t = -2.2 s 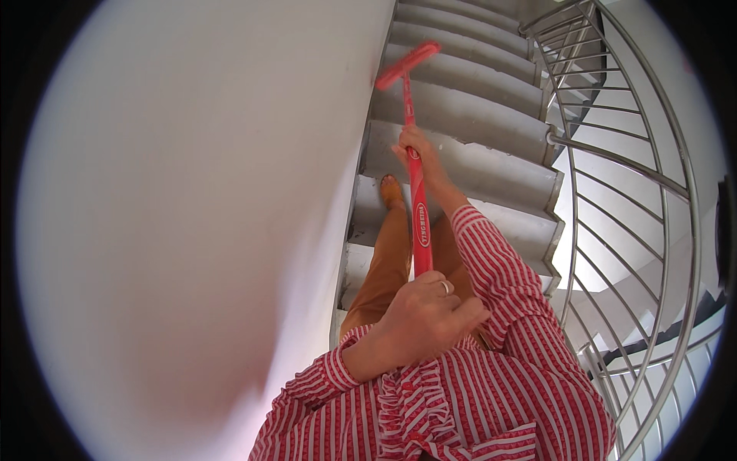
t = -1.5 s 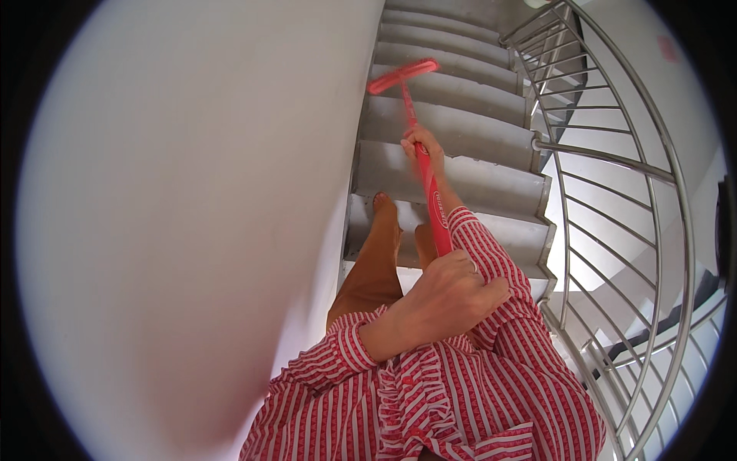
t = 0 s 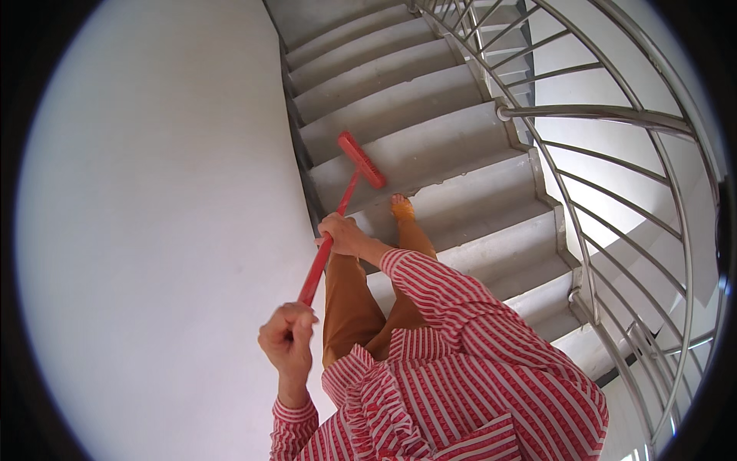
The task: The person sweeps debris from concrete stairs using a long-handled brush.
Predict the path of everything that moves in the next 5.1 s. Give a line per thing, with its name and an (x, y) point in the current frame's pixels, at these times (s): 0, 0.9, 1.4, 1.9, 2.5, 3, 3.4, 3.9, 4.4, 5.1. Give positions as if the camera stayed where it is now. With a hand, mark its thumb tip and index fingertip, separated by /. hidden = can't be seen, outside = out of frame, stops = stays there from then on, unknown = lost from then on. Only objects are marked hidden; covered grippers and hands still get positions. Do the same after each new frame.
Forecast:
red long-handled brush: (343, 205) (329, 219) (330, 253) (352, 243) (361, 238) (374, 220) (359, 213) (376, 212) (361, 230) (357, 203)
left hand: (326, 314)/(328, 323) (336, 309)/(325, 319) (354, 295)/(340, 306) (405, 288)/(386, 297) (434, 263)/(417, 281) (483, 289)/(461, 296) (465, 246)/(447, 252) (392, 248)/(375, 258) (429, 308)/(405, 315) (450, 275)/(430, 285)
right hand: (331, 242)/(343, 238) (347, 255)/(352, 250) (352, 251)/(358, 244) (371, 235)/(376, 231) (383, 238)/(387, 232) (393, 214)/(398, 212) (376, 208)/(381, 206) (408, 201)/(410, 194) (386, 222)/(391, 216) (380, 189)/(383, 189)

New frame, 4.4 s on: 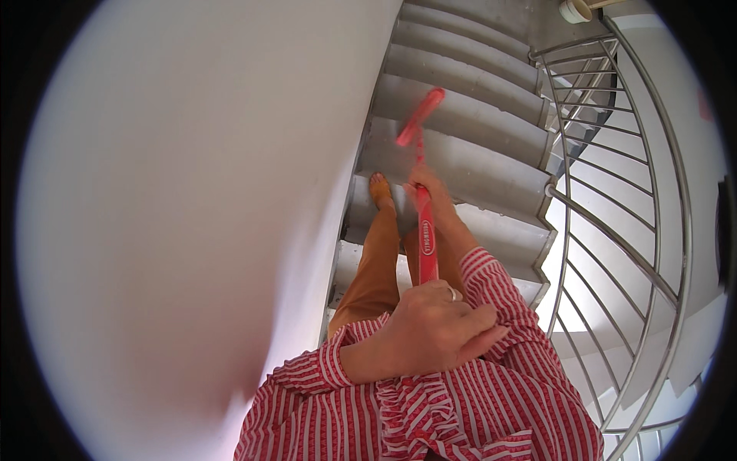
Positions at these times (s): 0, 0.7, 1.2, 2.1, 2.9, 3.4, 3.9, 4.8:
red long-handled brush: (424, 199) (436, 171) (405, 200) (478, 139) (429, 120) (428, 117) (475, 141) (373, 121)
left hand: (515, 334)/(492, 331) (531, 309)/(511, 309) (521, 296)/(504, 298) (496, 201)/(502, 192) (427, 122)/(437, 119) (438, 164)/(442, 172) (484, 156)/(495, 148) (402, 197)/(443, 163)
right hand: (419, 195)/(429, 194) (436, 163)/(442, 166) (404, 201)/(410, 199) (469, 146)/(475, 144) (408, 133)/(418, 134) (398, 140)/(408, 135) (466, 155)/(473, 153) (361, 153)/(374, 144)

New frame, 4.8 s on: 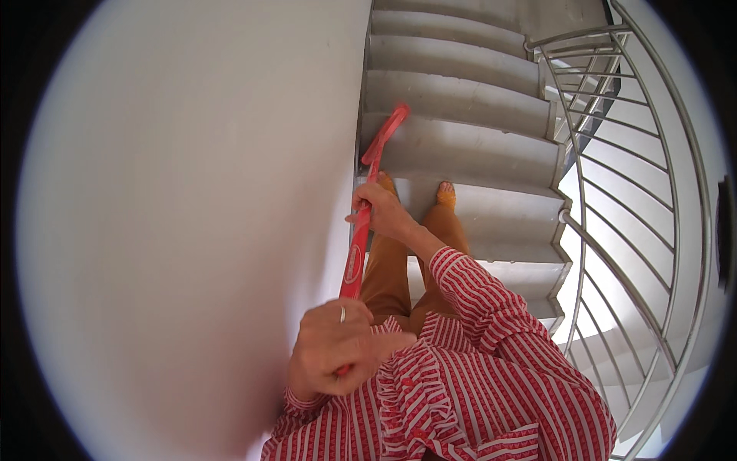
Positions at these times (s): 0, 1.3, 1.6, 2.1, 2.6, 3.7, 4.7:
red long-handled brush: (364, 214) (430, 224) (445, 197) (460, 198) (468, 210) (472, 172) (517, 199)
left hand: (389, 345)/(422, 327) (512, 325)/(528, 312) (538, 297)/(550, 278) (560, 301)/(568, 285) (560, 315)/(578, 296) (554, 309)/(563, 294) (515, 225)/(524, 218)
right hand: (364, 222)/(375, 211) (432, 212)/(440, 209) (447, 187)/(455, 188) (463, 195)/(466, 193) (471, 200)/(475, 199) (471, 163)/(473, 160) (525, 201)/(525, 197)

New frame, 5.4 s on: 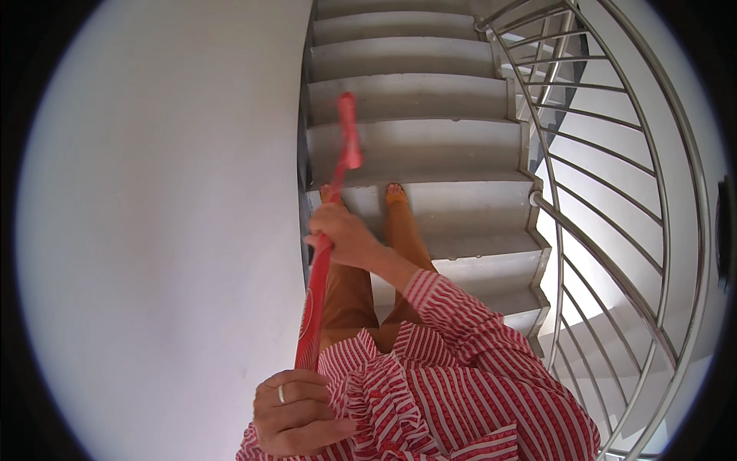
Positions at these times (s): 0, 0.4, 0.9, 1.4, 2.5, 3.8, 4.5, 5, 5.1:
red long-handled brush: (324, 249) (414, 202) (316, 205) (372, 139) (405, 113) (327, 161) (322, 162) (340, 163) (344, 167)
left hand: (352, 406)/(365, 406) (376, 261)/(392, 246) (363, 311)/(381, 290) (403, 265)/(429, 259) (373, 145)/(382, 144) (311, 193)/(320, 186) (342, 212)/(350, 193) (407, 234)/(415, 215) (421, 238)/(430, 217)
right hand: (329, 240)/(344, 234) (420, 207)/(428, 203) (325, 194)/(334, 193) (389, 137)/(395, 131) (414, 135)/(417, 130) (346, 166)/(353, 163) (339, 173)/(348, 165) (354, 172)/(361, 166) (360, 175)/(366, 169)

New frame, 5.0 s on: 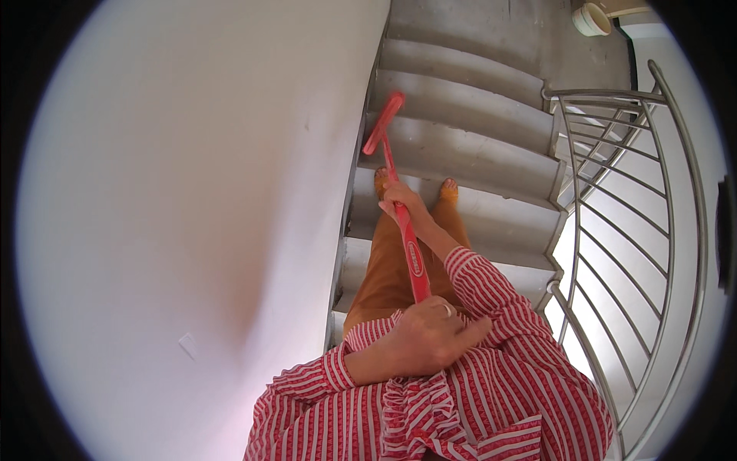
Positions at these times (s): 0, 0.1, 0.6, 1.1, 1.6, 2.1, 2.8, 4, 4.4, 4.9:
red long-handled brush: (402, 214) (408, 223) (443, 193) (442, 176) (484, 178) (439, 180) (419, 187) (464, 139) (441, 168) (447, 169)
left hand: (482, 336)/(500, 326) (498, 347)/(519, 336) (536, 329)/(552, 313) (542, 297)/(555, 282) (519, 307)/(503, 259) (438, 218)/(453, 207) (504, 326)/(542, 314) (546, 300)/(567, 282) (488, 276)/(498, 256) (508, 279)/(511, 260)
right hand: (396, 215)/(406, 211) (403, 221)/(413, 217) (436, 185)/(442, 186) (431, 170)/(438, 166) (478, 172)/(486, 169) (439, 189)/(446, 186) (404, 186)/(414, 189) (455, 124)/(461, 129) (447, 170)/(444, 160) (438, 171)/(442, 164)

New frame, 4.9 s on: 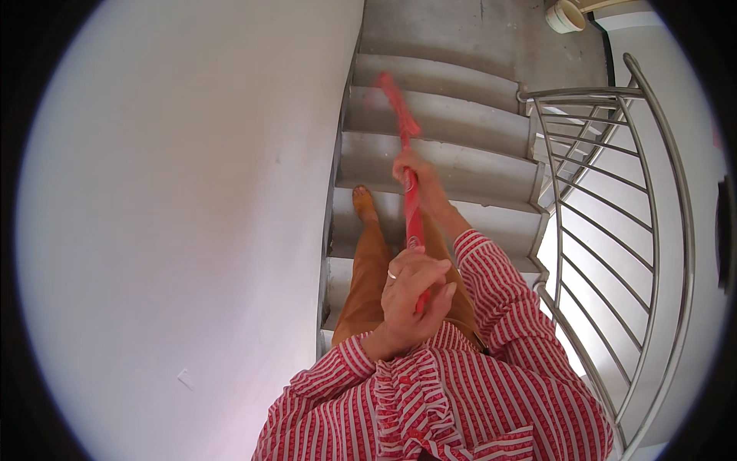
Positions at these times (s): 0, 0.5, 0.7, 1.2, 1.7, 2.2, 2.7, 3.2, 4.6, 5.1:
red long-handled brush: (411, 183) (399, 205) (408, 191) (488, 192) (370, 177) (398, 195) (332, 192) (415, 131) (421, 159) (454, 155)
left hand: (467, 283)/(464, 267) (453, 289)/(474, 279) (461, 282)/(477, 271) (474, 226)/(478, 213) (388, 227)/(391, 219) (405, 287)/(430, 284) (378, 253)/(397, 250) (441, 246)/(458, 235) (394, 195)/(397, 186) (423, 202)/(425, 192)
right hand: (410, 184)/(413, 176) (396, 208)/(402, 201) (403, 192)/(410, 186) (491, 198)/(489, 192) (360, 177)/(367, 178) (383, 201)/(390, 198) (325, 186)/(330, 186) (401, 129)/(411, 129) (430, 175)/(435, 171) (458, 173)/(460, 169)

